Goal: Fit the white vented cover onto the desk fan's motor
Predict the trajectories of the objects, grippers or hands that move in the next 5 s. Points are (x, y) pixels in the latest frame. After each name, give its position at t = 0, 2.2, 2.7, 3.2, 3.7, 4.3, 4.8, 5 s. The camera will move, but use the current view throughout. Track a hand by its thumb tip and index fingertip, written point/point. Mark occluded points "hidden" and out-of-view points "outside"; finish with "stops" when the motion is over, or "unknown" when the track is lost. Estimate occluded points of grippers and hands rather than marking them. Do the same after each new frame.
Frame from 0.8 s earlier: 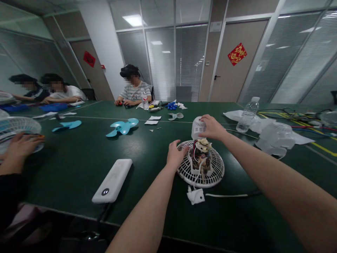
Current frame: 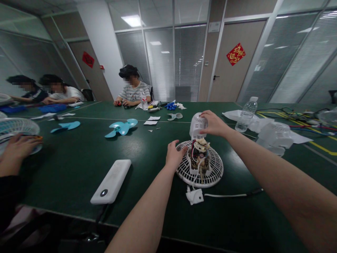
white vented motor cover: (199, 126) (231, 141) (216, 148) (212, 149) (209, 150) stops
desk fan motor with white grille: (200, 163) (206, 162) (210, 169) stops
left hand: (186, 146)/(179, 141) (189, 149)/(184, 140) (210, 159)/(203, 137) (209, 166)/(199, 136) (208, 175)/(198, 136) stops
right hand: (200, 133)/(198, 118) (230, 155)/(252, 132) (216, 163)/(232, 140) (215, 163)/(227, 139) (212, 166)/(223, 138) (214, 170)/(220, 138) (214, 171)/(218, 139) (214, 171)/(217, 139)

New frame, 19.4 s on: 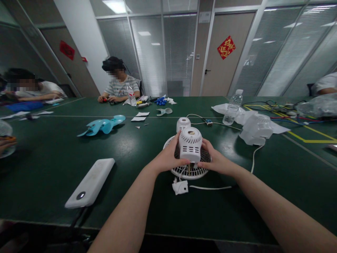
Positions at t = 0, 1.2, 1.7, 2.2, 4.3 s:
left hand: (189, 162)/(180, 130) (189, 163)/(181, 129) (188, 164)/(180, 129) (172, 137)/(168, 128) (169, 146)/(169, 141)

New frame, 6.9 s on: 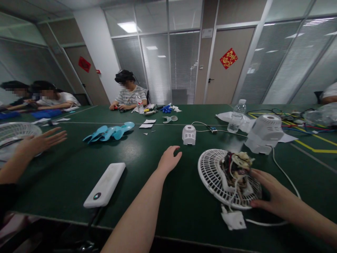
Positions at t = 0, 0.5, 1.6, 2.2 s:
white vented motor cover: (189, 135) (189, 135) (204, 126) (209, 138)
desk fan motor with white grille: (232, 178) (193, 163) stops
right hand: (251, 196)/(245, 169) (209, 168)/(202, 152) (203, 130)/(211, 121) (210, 149)/(224, 130)

